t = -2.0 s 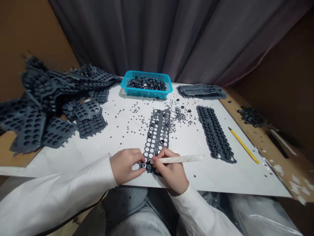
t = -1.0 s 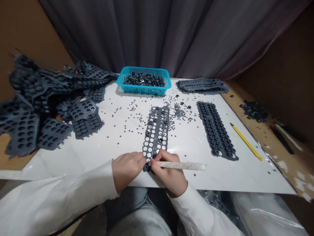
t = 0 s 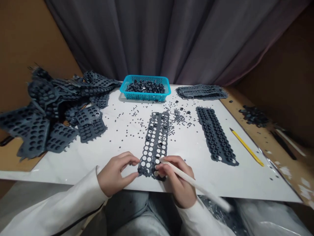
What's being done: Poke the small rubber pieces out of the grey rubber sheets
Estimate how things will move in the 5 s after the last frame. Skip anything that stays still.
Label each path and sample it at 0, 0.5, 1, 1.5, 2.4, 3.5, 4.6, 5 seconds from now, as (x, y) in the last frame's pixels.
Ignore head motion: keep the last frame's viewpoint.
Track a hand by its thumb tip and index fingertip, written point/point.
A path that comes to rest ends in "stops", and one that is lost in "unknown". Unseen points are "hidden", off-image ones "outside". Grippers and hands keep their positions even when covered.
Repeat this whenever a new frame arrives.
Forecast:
white pen-like poking tool: (191, 182) (181, 137) (169, 116) (194, 103) (237, 87) (235, 169) (163, 162) (182, 173)
grey perforated rubber sheet: (155, 144) (157, 143) (154, 144) (165, 130) (201, 91) stops
grey rubber sheet filled with round pieces: (216, 135) (216, 135) (216, 135) (216, 135) (216, 135) (219, 130) (158, 128) (155, 131)
left hand: (135, 170)/(140, 164) (139, 163)/(140, 168) (137, 161)/(136, 167) (147, 134)/(145, 141) (174, 76)/(173, 76) (212, 127)/(204, 130) (160, 107)/(158, 102) (151, 109)/(149, 99)
right hand: (166, 163)/(163, 162) (180, 129)/(176, 124) (169, 114)/(170, 109) (190, 105)/(194, 97) (230, 88)/(238, 85) (229, 151)/(222, 152) (159, 157)/(160, 158) (161, 155)/(159, 153)

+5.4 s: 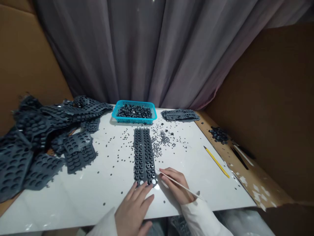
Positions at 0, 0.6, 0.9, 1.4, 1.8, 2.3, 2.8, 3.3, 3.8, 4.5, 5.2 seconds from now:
white pen-like poking tool: (180, 185) (179, 194) (179, 192) (179, 182) (181, 185) (179, 185) (180, 179) (179, 180) (178, 182) (177, 171) (177, 174)
left hand: (147, 214)/(156, 195) (155, 214)/(161, 193) (153, 192)/(157, 183) (153, 177)/(155, 176) (156, 177)/(154, 178) (154, 170)/(153, 173) (144, 157)/(145, 155) (153, 171)/(154, 170) (153, 161)/(152, 163) (155, 162)/(154, 164) (154, 165)/(153, 165)
right hand: (164, 175)/(159, 172) (161, 186)/(156, 185) (161, 183)/(158, 183) (162, 177)/(165, 181) (162, 178)/(166, 183) (162, 178)/(166, 183) (162, 171)/(164, 175) (161, 172)/(164, 177) (162, 174)/(165, 179) (161, 166)/(163, 170) (161, 167)/(163, 171)

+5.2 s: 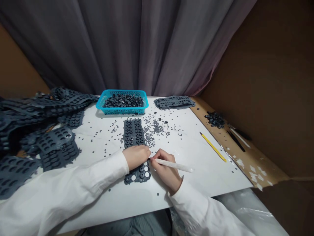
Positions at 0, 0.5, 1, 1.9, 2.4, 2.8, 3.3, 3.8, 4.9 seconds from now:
white pen-like poking tool: (171, 165) (171, 165) (169, 159) (170, 157) (166, 147) (166, 150) (166, 145) (166, 147) (164, 143)
left hand: (146, 156)/(146, 157) (136, 135)/(135, 137) (129, 95)/(125, 90) (132, 127)/(132, 128) (143, 152)/(145, 149) (144, 144)/(144, 146) (144, 137)/(144, 138) (143, 136)/(143, 138) (139, 126)/(137, 126)
right hand: (153, 159)/(155, 163) (154, 160)/(156, 164) (153, 154)/(154, 157) (154, 152)/(155, 155) (152, 148)/(154, 150) (152, 149)/(154, 152) (152, 144)/(154, 147) (152, 146)/(154, 148) (151, 142)/(153, 144)

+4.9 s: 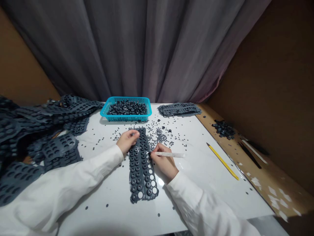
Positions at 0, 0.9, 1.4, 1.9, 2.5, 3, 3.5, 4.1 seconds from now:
white pen-like poking tool: (167, 155) (168, 148) (168, 149) (168, 146) (168, 145) (167, 146) (166, 147) (168, 140)
left hand: (141, 135)/(139, 135) (146, 150)/(148, 148) (147, 150)/(148, 150) (133, 127)/(133, 129) (148, 146)/(149, 144) (146, 146)/(148, 145) (144, 129)/(143, 131) (131, 96)/(127, 91)
right hand: (153, 153)/(155, 155) (153, 148)/(156, 150) (154, 148)/(156, 151) (154, 146)/(156, 147) (154, 145)/(155, 146) (153, 145)/(155, 147) (153, 146)/(155, 148) (155, 138)/(158, 140)

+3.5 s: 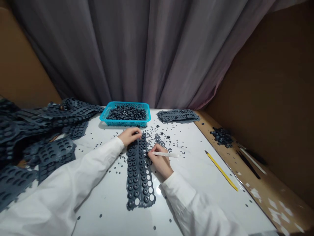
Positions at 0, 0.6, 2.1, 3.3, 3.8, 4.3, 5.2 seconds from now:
white pen-like poking tool: (163, 154) (166, 147) (163, 144) (162, 140) (163, 137) stops
left hand: (143, 135)/(141, 137) (131, 102)/(127, 97) (146, 142)/(146, 141) (146, 142)/(148, 140) (139, 126)/(139, 128) (145, 135)/(148, 136) (140, 124)/(139, 128)
right hand: (151, 152)/(153, 155) (153, 144)/(156, 146) (151, 143)/(152, 144) (152, 140)/(153, 141) (152, 137)/(154, 138) stops

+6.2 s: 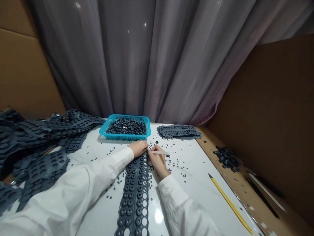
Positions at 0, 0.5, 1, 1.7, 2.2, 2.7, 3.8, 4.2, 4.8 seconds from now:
white pen-like poking tool: (160, 153) (162, 154) (162, 155) (164, 156) (158, 151) (160, 153) outside outside outside
grey rubber sheet filled with round pieces: (136, 190) (134, 167) (134, 167) (134, 167) (134, 175) (135, 180) (135, 190) (132, 203) (132, 203)
left hand: (147, 149)/(146, 151) (141, 133)/(143, 138) (144, 123)/(145, 128) (138, 127)/(138, 115) (144, 145)/(146, 146) (141, 150)/(144, 151) (134, 235)/(139, 232) (136, 235)/(140, 235) (140, 235)/(139, 233)
right hand: (151, 152)/(152, 153) (151, 152)/(152, 153) (150, 152)/(151, 154) (150, 150)/(151, 152) (147, 148)/(148, 150) (148, 149)/(148, 152) (154, 229)/outside outside outside

